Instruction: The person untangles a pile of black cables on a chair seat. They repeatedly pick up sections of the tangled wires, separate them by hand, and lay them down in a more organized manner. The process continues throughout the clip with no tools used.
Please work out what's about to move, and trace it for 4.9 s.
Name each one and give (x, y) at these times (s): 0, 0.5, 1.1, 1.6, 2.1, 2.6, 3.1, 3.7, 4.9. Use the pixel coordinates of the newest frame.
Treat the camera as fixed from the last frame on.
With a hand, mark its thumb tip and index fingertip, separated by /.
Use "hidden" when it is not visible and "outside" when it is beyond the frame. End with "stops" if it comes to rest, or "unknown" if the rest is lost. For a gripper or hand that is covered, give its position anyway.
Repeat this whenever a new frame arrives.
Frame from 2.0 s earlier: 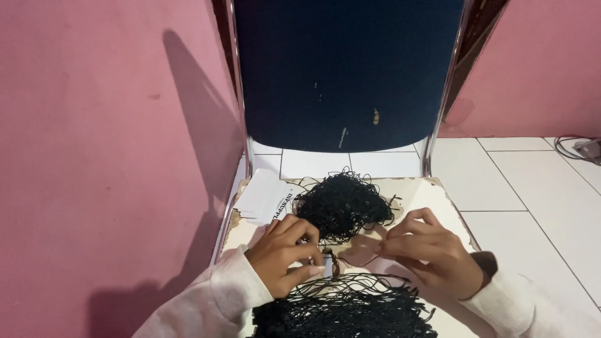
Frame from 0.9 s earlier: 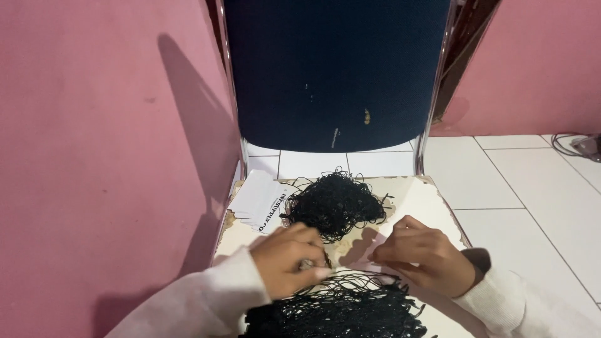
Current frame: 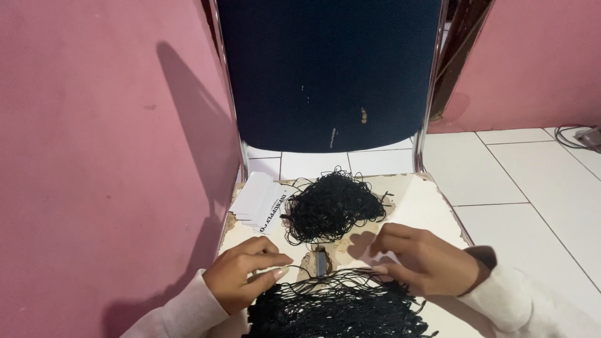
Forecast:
tangled pile of black cords: (333, 206) (333, 206) (333, 212) (334, 215) (333, 216) (333, 217) (331, 217) (328, 221) (338, 221)
single black cord: (316, 273) (311, 294) stops
single black cord: hidden hidden hidden hidden hidden hidden (325, 225) (321, 214) (317, 228)
left hand: (279, 270)/(291, 262) (304, 243)/(309, 241) (281, 228)/(289, 216) (292, 220)/(291, 217) (334, 230)/(333, 227) (330, 226)/(321, 227) (319, 219)/(321, 219) (316, 213)/(315, 213) (310, 220)/(314, 213)
right hand: (380, 266)/(370, 260) (358, 260)/(353, 258) (355, 226)/(348, 213) (360, 232)/(349, 213) (330, 233)/(333, 232) (331, 238)/(321, 229) (331, 234)/(332, 230) (334, 211)/(328, 211) (320, 246)/(310, 218)

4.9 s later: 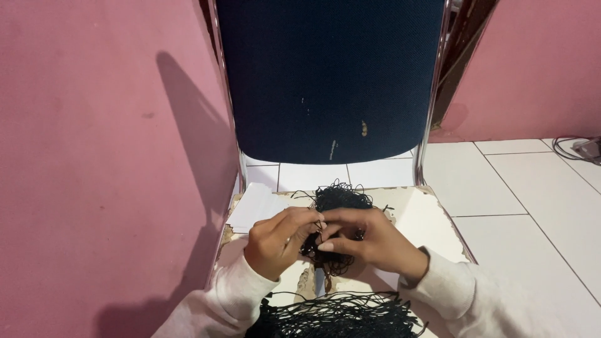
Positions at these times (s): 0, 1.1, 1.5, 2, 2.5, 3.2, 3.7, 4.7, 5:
tangled pile of black cords: (340, 224) (339, 222) (339, 222) (339, 222) (339, 222) (340, 211) (339, 211) (336, 216) (334, 215)
single black cord: (320, 230) (328, 291) (326, 291) hidden hidden hidden hidden hidden hidden
single black cord: hidden hidden hidden hidden hidden hidden hidden (318, 199) (301, 190)
left hand: (313, 222)/(317, 216) (266, 279)/(277, 287) (280, 291)/(292, 283) (281, 301)/(280, 306) (306, 256)/(310, 236) (317, 224)/(312, 220) (309, 211)/(312, 201) (317, 205)/(314, 204) (277, 185)/(279, 187)
right hand: (322, 249)/(312, 221) (391, 287)/(377, 297) (389, 284)/(362, 282) (393, 292)/(371, 308) (345, 253)/(332, 235) (327, 218)/(331, 217) (326, 214)/(329, 219) (326, 226)/(320, 211) (329, 214)/(331, 214)

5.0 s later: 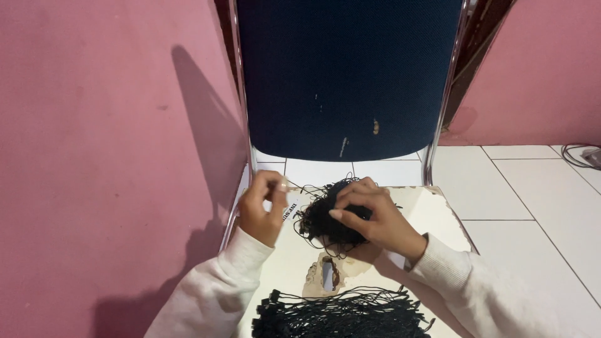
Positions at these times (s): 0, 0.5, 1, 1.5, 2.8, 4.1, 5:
single black cord: (306, 190) (297, 190) (327, 203) (336, 208) (323, 222) (328, 289) (328, 299)
left hand: (282, 184)/(283, 186) (252, 174)/(256, 175) (326, 222)/(323, 220) (335, 240)/(329, 237) (273, 229)/(267, 236) (248, 281)/(267, 284) (265, 317)/(282, 299)
right hand: (334, 215)/(335, 215) (339, 207)/(337, 204) (349, 196)/(342, 198) (340, 206)/(332, 206) (372, 224)/(371, 222) (401, 281)/(382, 280) (396, 303)/(384, 305)

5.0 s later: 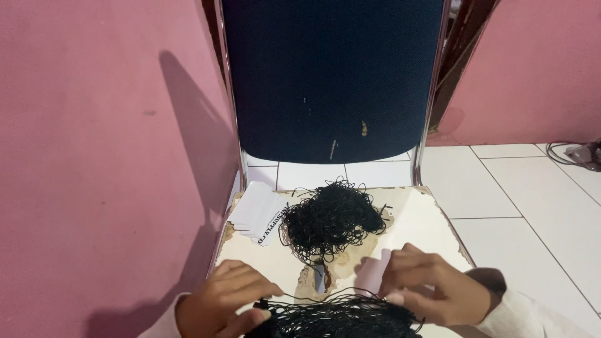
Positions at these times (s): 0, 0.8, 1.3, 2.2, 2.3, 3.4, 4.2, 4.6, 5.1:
single black cord: hidden hidden hidden hidden hidden (321, 209) (304, 193) (310, 226) (326, 272)
left hand: (262, 315)/(279, 297) (297, 246)/(299, 243) (301, 222)/(300, 220) (310, 241)/(318, 240) (309, 241)/(318, 241) (310, 199)/(317, 203) (252, 179)/(255, 177) (268, 213)/(272, 200) (266, 268)/(276, 272)
right hand: (389, 297)/(378, 300) (366, 232)/(364, 230) (320, 246)/(319, 235) (333, 216)/(337, 211) (332, 216)/(335, 212) (322, 229)/(320, 226) (349, 210)/(346, 206) (376, 247)/(362, 243) (395, 269)/(379, 282)

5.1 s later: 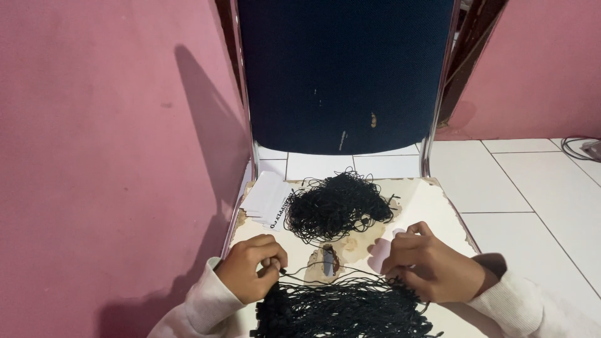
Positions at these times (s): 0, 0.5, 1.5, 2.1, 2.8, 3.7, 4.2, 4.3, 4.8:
tangled pile of black cords: (337, 207) (337, 207) (335, 213) (340, 214) (332, 218) stops
single black cord: hidden hidden hidden hidden (326, 213) (310, 211) (325, 227) (326, 231) (337, 260)
left hand: (273, 265)/(283, 270) (296, 277)/(292, 282) (302, 223)/(300, 231) (348, 240)/(337, 212) (292, 202)/(297, 213) (250, 208)/(252, 205) (293, 227)/(297, 224) (302, 234)/(306, 224) (300, 268)/(292, 275)
right hand: (405, 270)/(388, 282) (388, 288)/(367, 282) (362, 236)/(368, 234) (334, 228)/(336, 225) (350, 220)/(344, 216) (367, 218)/(363, 212) (356, 233)/(348, 227) (353, 240)/(344, 235) (383, 263)/(379, 254)

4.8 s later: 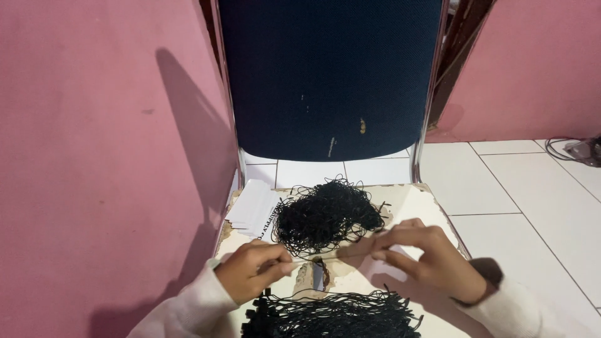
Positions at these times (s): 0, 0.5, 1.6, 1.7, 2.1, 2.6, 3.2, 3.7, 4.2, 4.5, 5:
single black cord: (331, 258) (328, 288) hidden hidden hidden hidden hidden hidden hidden hidden hidden
single black cord: hidden hidden hidden hidden (322, 219) (339, 224) (346, 212) (333, 200) (326, 201) (328, 201) (344, 218)
left hand: (293, 267)/(285, 275) (275, 281)/(285, 279) (334, 246)/(332, 231) (338, 248)/(333, 246) (299, 201)/(302, 214) (325, 227)/(332, 221) (320, 227)/(321, 216) (298, 200)/(298, 200) (271, 187)/(272, 191) (261, 184)/(264, 189) (325, 231)/(331, 199)
right hand: (376, 260)/(371, 251) (402, 287)/(364, 291) (347, 237)/(348, 236) (346, 232)/(344, 232) (351, 227)/(342, 229) (356, 218)/(346, 214) (377, 195)/(372, 186) (374, 189)/(369, 181) (382, 187)/(377, 178) (398, 174)/(396, 165) (361, 213)/(350, 210)

